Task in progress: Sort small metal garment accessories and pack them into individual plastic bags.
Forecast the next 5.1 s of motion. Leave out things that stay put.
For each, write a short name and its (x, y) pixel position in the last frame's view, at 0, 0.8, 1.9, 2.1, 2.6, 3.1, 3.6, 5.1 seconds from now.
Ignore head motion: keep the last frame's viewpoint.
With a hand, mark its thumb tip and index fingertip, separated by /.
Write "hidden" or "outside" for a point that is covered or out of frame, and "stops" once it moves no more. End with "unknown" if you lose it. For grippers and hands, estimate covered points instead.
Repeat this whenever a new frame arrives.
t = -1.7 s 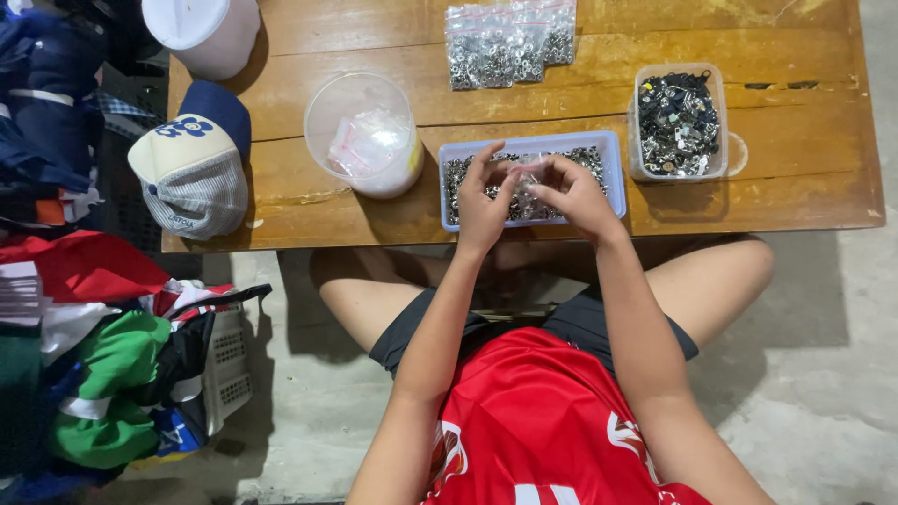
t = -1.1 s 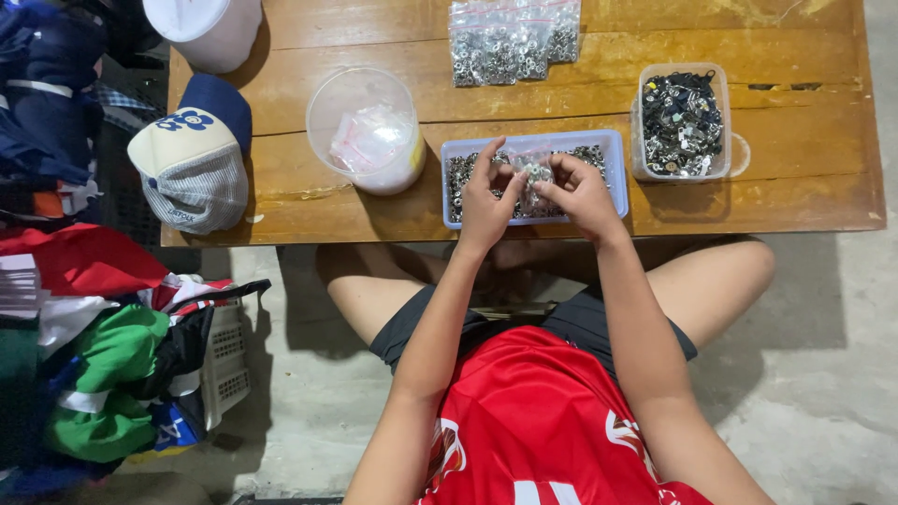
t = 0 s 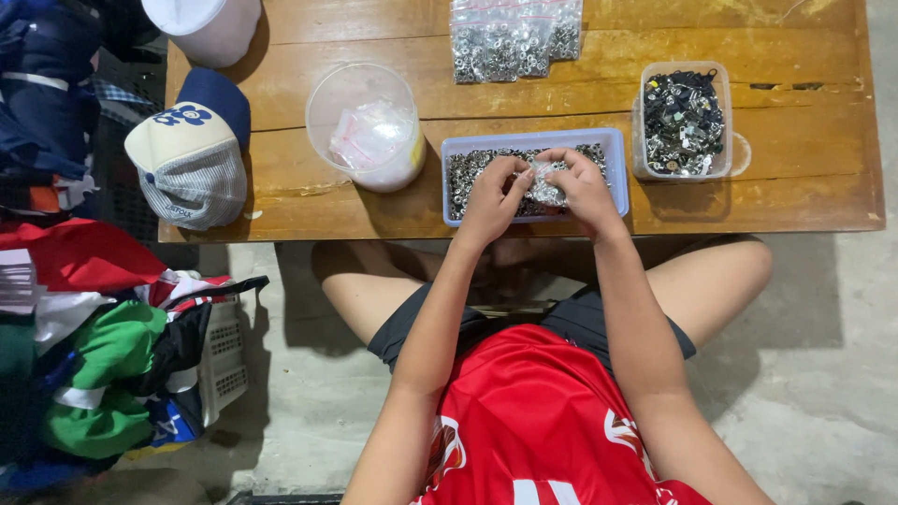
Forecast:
small zip bag full of metal pieces: (546, 184) (544, 184) (546, 172) (538, 171) (574, 24) (556, 34) (547, 34) (558, 35)
left hand: (529, 169)/(531, 172) (531, 169)/(532, 154) (522, 168)/(532, 159) (517, 166)/(526, 160) (540, 178)/(534, 163) (548, 182)/(538, 169) (550, 183)/(537, 171) (375, 135)/(371, 100)
right hand: (553, 173)/(545, 154) (552, 176)/(544, 149) (531, 186)/(547, 139) (523, 195)/(528, 152) (571, 53)/(586, 31) (560, 66)/(574, 38) (535, 56)/outside (563, 167)/(563, 164)

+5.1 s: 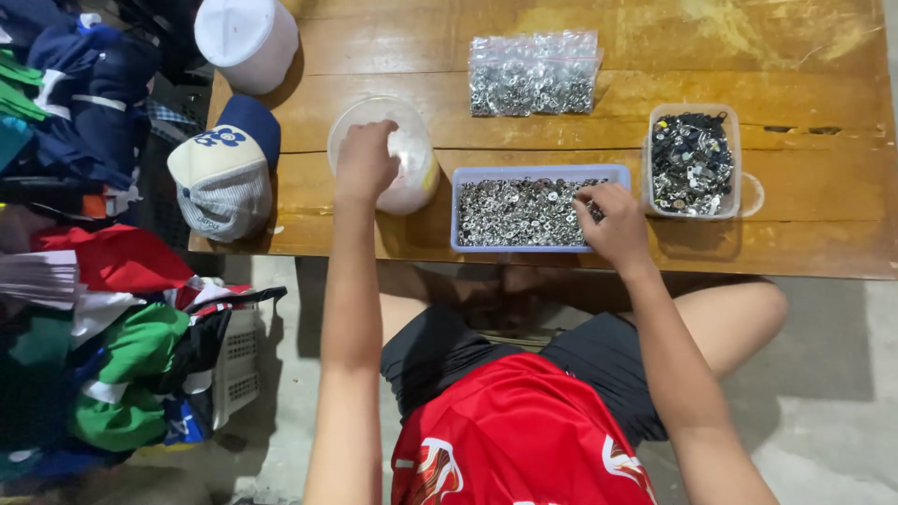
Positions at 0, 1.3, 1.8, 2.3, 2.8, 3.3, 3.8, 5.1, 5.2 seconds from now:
small clear zip bag: hidden (523, 191) (531, 194) (543, 196) (536, 197) (534, 196) (535, 194) (541, 218) (543, 216)
left hand: (395, 162)/(394, 130) (519, 194)/(511, 185) (509, 182)/(509, 167) (551, 218)/(535, 188) (536, 215)/(533, 212) (530, 207)/(530, 207) (535, 211)/(536, 210) (556, 239)/(552, 203) (553, 233)/(553, 202)
right hand: (573, 201)/(574, 198) (551, 202)/(566, 181) (558, 199)/(558, 198) (558, 198)/(563, 206) (537, 204)/(548, 215) (543, 203)/(546, 201) (549, 198)/(549, 194) (543, 227)/(538, 190) (547, 230)/(539, 194)

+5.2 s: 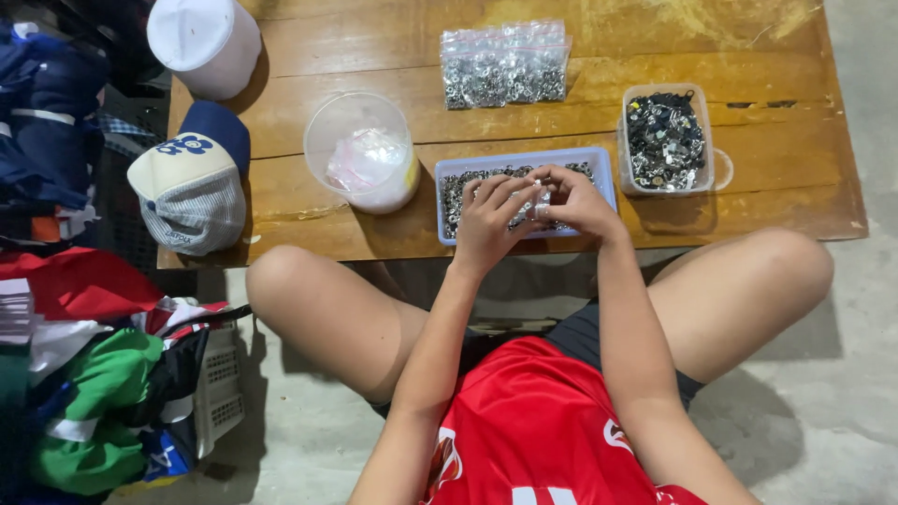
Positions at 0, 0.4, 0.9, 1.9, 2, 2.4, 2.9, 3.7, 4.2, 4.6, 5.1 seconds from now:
small clear zip bag: (530, 205) (533, 205) (527, 204) (534, 210) (535, 210) (530, 211) (516, 196) (520, 195) (513, 198) (544, 199) (539, 220)
left hand: (542, 221)/(539, 189) (539, 226)/(540, 198) (540, 209)/(536, 186) (539, 209)/(541, 203) (540, 208)/(541, 202) (540, 207)/(537, 191) (529, 205)/(513, 177) (532, 212)/(521, 170) (526, 208)/(527, 166) (538, 213)/(540, 181) (550, 207)/(554, 179)
right hand: (535, 218)/(524, 183) (535, 220)/(517, 183) (531, 209)/(519, 175) (529, 212)/(514, 182) (531, 215)/(514, 181) (534, 205)/(516, 180) (529, 202)/(528, 189) (528, 197)/(527, 198) (533, 199)/(529, 199) (562, 195)/(557, 194) (560, 194)/(545, 202)

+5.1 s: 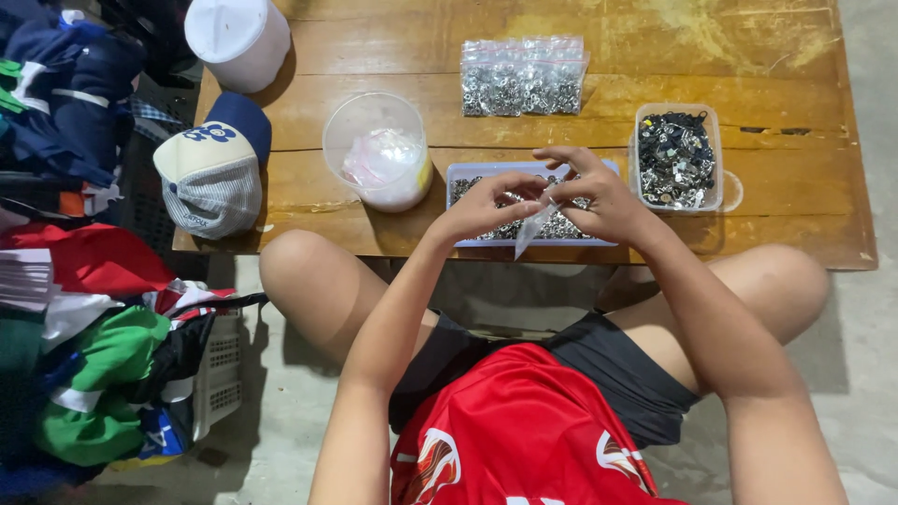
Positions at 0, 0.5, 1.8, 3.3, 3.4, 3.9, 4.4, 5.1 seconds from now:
small clear zip bag: (533, 223) (535, 203) (530, 192) (457, 151) (454, 150) (454, 155) (462, 145) (493, 158)
left hand: (543, 210)/(550, 185) (547, 216)/(551, 184) (551, 203)/(552, 183) (449, 137)/(471, 125) (436, 132)/(466, 122) (450, 135)/(462, 123) (467, 141)/(471, 121) (501, 152)/(506, 128)
right hand: (555, 200)/(540, 206) (555, 193)/(545, 197) (538, 205)/(532, 199) (516, 210)/(510, 195) (498, 217)/(490, 200) (542, 204)/(538, 209) (517, 235)/(519, 238) (557, 216)/(558, 187)

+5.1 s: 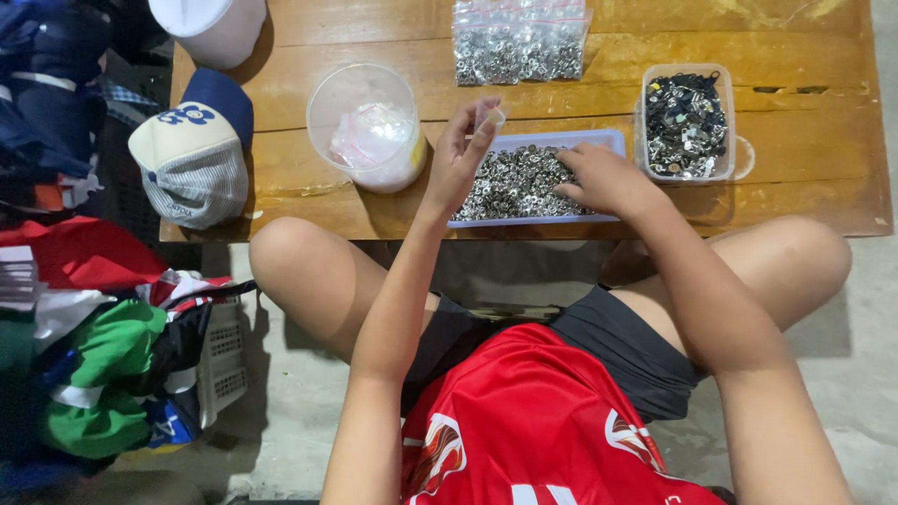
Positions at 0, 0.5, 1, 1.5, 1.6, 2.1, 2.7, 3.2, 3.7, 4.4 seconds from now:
small clear zip bag: (485, 129) (497, 138) (510, 143) (523, 166) (527, 169) (532, 172) (534, 174) (533, 173) (534, 174) (492, 141)
left hand: (494, 122)/(499, 95) (510, 135)/(505, 103) (528, 153)/(514, 117) (546, 180)/(535, 140) (550, 184)/(539, 145) (553, 189)/(543, 152) (556, 190)/(547, 154) (554, 190)/(546, 155) (555, 191)/(547, 156) (502, 131)/(501, 115)
right hand: (555, 189)/(556, 157) (554, 194)/(551, 171) (558, 178)/(549, 164) (574, 144)/(565, 124) (573, 147)/(564, 126) (561, 158)/(547, 151) (562, 155)/(542, 155) (562, 152)/(554, 150) (554, 155)/(548, 155) (564, 184)/(562, 188)

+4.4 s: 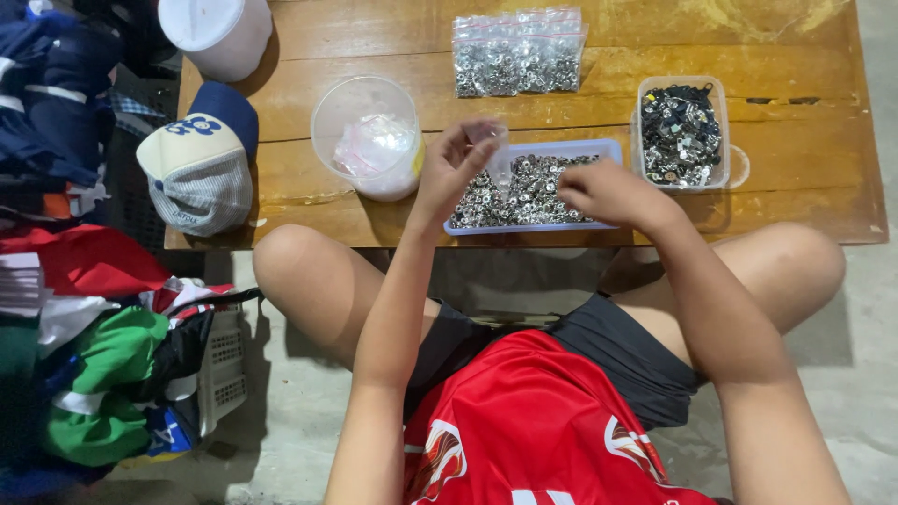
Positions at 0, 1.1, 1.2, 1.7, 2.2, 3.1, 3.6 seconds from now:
small clear zip bag: (490, 151) (463, 136) (470, 138) (475, 146) (488, 144) (510, 146) (517, 158)
left hand: (499, 142)/(498, 126) (444, 117)/(486, 97) (457, 124)/(491, 98) (459, 124)/(499, 104) (475, 123)/(512, 101) (533, 156)/(518, 108) (538, 167)/(523, 130)
right hand: (561, 193)/(559, 198) (538, 208)/(532, 192) (539, 205)/(528, 196) (539, 179)/(533, 170) (537, 180)/(544, 185) (543, 182)/(532, 173) (553, 163)/(541, 151)

